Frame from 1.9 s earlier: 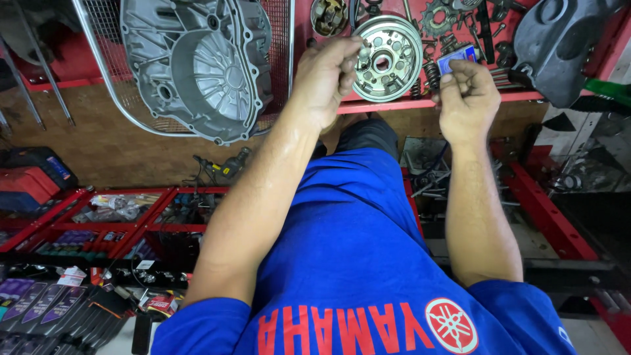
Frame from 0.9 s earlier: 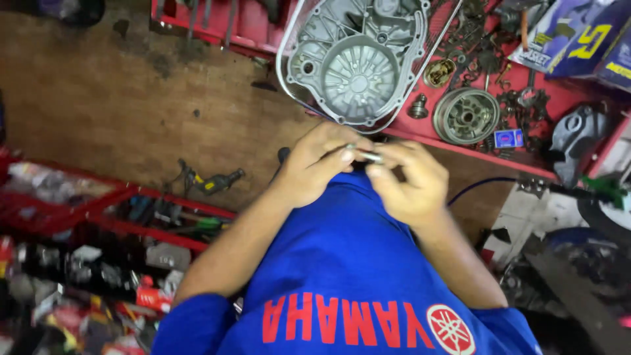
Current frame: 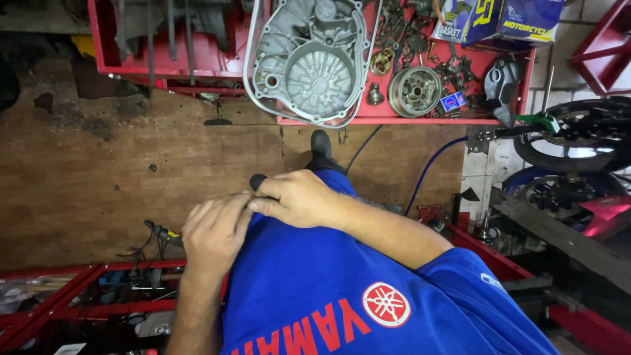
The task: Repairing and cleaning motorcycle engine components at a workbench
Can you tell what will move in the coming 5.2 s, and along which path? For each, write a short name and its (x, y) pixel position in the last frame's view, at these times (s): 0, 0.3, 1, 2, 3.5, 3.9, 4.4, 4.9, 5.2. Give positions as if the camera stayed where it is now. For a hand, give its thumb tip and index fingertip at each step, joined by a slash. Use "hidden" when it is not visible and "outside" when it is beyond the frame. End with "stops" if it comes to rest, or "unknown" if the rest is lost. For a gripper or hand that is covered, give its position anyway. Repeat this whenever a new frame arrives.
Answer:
small silver bolt: (295, 161) (277, 170) (277, 166) (231, 167) hidden hidden hidden hidden hidden
long curved black cam chain guide: hidden hidden (402, 31) (261, 87) outside outside outside outside outside
left hand: (250, 203)/(249, 195) (288, 173)/(281, 162) (282, 164)/(272, 157) (232, 165)/(234, 153) outside outside outside outside outside
right hand: (253, 205)/(262, 200) (332, 124)/(340, 126) (396, 61)/(403, 66) (318, 144)/(315, 146) outside outside outside outside outside

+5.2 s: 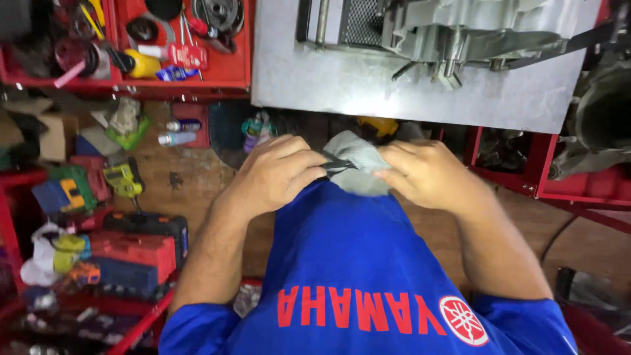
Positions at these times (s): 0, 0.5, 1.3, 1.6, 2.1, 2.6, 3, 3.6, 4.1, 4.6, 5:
long curved black cam chain guide: (341, 164) (340, 135) (315, 120) (309, 120) (272, 71) (267, 71) (289, 72) (322, 73) (307, 49) (290, 23) (280, 69)
grey cleaning rag: (359, 164) (372, 133) (329, 110) (350, 112) (320, 102) (369, 134) (315, 116) (370, 136) (346, 132) (310, 120) (320, 148)
left hand: (325, 165)/(323, 162) (316, 139)/(312, 131) (308, 121)/(304, 115) (281, 117)/(280, 106) (278, 74)/(296, 96) (192, 16)/(226, 37) (290, 59)/(294, 75) (307, 36)/(324, 67) (326, 48)/(340, 67) (282, 55)/(302, 59) (260, 18)/(293, 49)
right hand: (376, 173)/(382, 165) (399, 150)/(403, 149) (341, 130)/(366, 131) (370, 142)/(371, 134) (343, 126)/(338, 105) (389, 146)/(385, 122) (341, 137)/(347, 129) (365, 159)/(386, 168) (353, 175)/(375, 186) (317, 158)/(322, 151) (328, 180)/(347, 183)

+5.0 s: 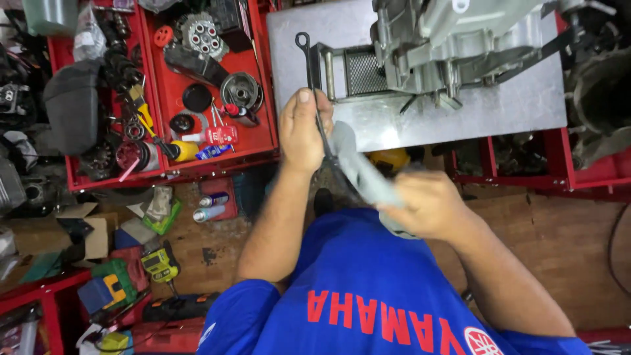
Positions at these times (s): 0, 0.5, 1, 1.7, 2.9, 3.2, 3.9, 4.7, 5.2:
long curved black cam chain guide: (320, 123) (387, 100) (409, 103) (390, 155) (408, 172) (418, 155) (410, 175) (416, 173) (444, 160)
grey cleaning rag: (367, 177) (365, 156) (378, 139) (428, 127) (457, 126) (495, 130) (455, 153) (451, 152) (478, 142)
left hand: (302, 90)/(328, 106) (368, 112)/(385, 115) (373, 184)/(348, 192) (374, 184)/(353, 203) (382, 206)/(354, 218) (379, 202)/(355, 205) (381, 195)/(350, 194) (392, 189)/(365, 191) (430, 179)/(400, 182)
right hand: (382, 202)/(397, 203) (356, 162)/(356, 149) (374, 135)/(379, 127) (459, 89)/(436, 106) (469, 99)/(469, 109) (576, 110)/(568, 96) (484, 131)/(474, 119) (452, 141)/(473, 131) (453, 139)/(489, 115)

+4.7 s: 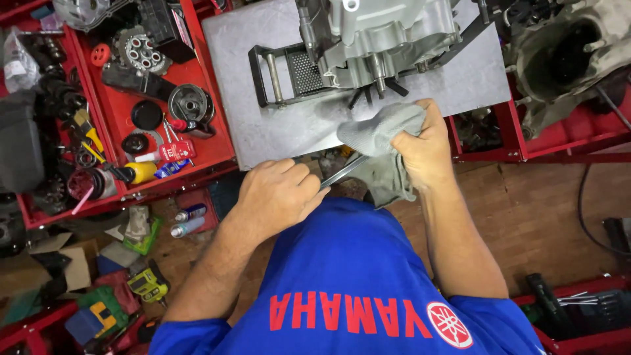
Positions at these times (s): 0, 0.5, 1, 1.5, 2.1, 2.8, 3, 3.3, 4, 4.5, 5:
small silver bolt: hidden hidden hidden hidden (311, 180) (307, 15) outside outside outside (338, 138) (362, 132)
long curved black cam chain guide: (348, 170) (383, 151) (405, 136) (375, 143) (378, 155) outside outside outside hidden hidden hidden
grey cleaning rag: (383, 143) (400, 132) (424, 112) (443, 84) (455, 88) stops
left hand: (327, 189)/(301, 194) (362, 174)/(335, 180) (361, 173)/(332, 183) (345, 189)/(327, 206) (300, 173)/(330, 156) outside outside outside outside (312, 126)/(332, 107) (359, 139)/(369, 117)
right hand: (383, 131)/(400, 119) (378, 131)/(407, 103) (460, 91)/(457, 94) (446, 99)/(482, 70) (411, 146)/(405, 135) (420, 129)/(441, 95) (407, 135)/(420, 113) (408, 144)/(418, 124) (410, 152)/(415, 134) (353, 155)/(354, 139) (365, 135)/(366, 123)

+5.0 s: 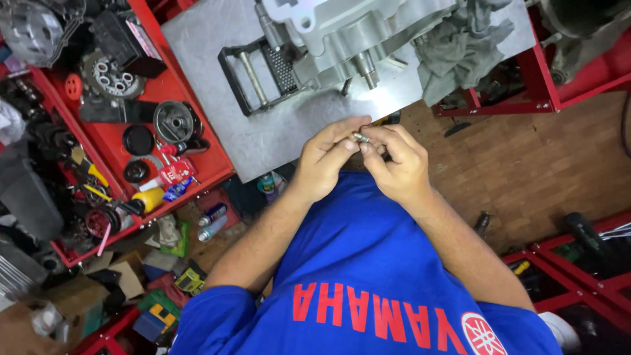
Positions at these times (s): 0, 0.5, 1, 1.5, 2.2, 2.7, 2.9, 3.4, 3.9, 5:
small silver bolt: (360, 138) (377, 112) hidden hidden (394, 69) (392, 68) (394, 68) (386, 73) hidden hidden
long curved black cam chain guide: hidden hidden outside (328, 16) (377, 52) (363, 53) (358, 54) (346, 55) hidden outside
left hand: (358, 145)/(365, 118) (372, 105)/(369, 96) (362, 65)/(361, 57) (364, 52)/(364, 59) (366, 63)/(361, 52) (361, 62)/(354, 53) (359, 64)/(352, 57) (343, 65)/(337, 57) (347, 72)/(343, 65) outside
right hand: (363, 142)/(362, 129) (383, 112)/(382, 110) (387, 77)/(386, 30) (383, 81)/(379, 50) (388, 75)/(385, 62) (382, 72)/(386, 61) (388, 65)/(389, 64) (376, 83)/(379, 68) (363, 78)/(368, 71) (372, 48)/(380, 56)

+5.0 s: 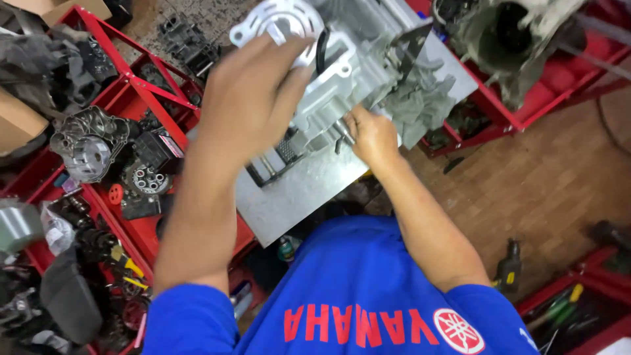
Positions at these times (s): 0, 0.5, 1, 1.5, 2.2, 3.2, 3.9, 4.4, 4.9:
small silver bolt: hidden hidden hidden hidden hidden (440, 202) outside outside hidden
long curved black cam chain guide: (321, 51) (302, 75) (287, 75) (274, 62) (272, 63) hidden hidden hidden hidden
left hand: (305, 67)/(313, 40) (325, 32)/(329, 25) (338, 27)/(336, 21) (343, 22)/(328, 12) (338, 35)/(321, 13) (413, 208)/(418, 201) outside outside outside
right hand: (347, 116)/(355, 120) (350, 119)/(355, 104) (342, 135)/(340, 109) (338, 141)/(336, 108) (343, 135)/(338, 104) (426, 203)/(434, 194) outside outside outside

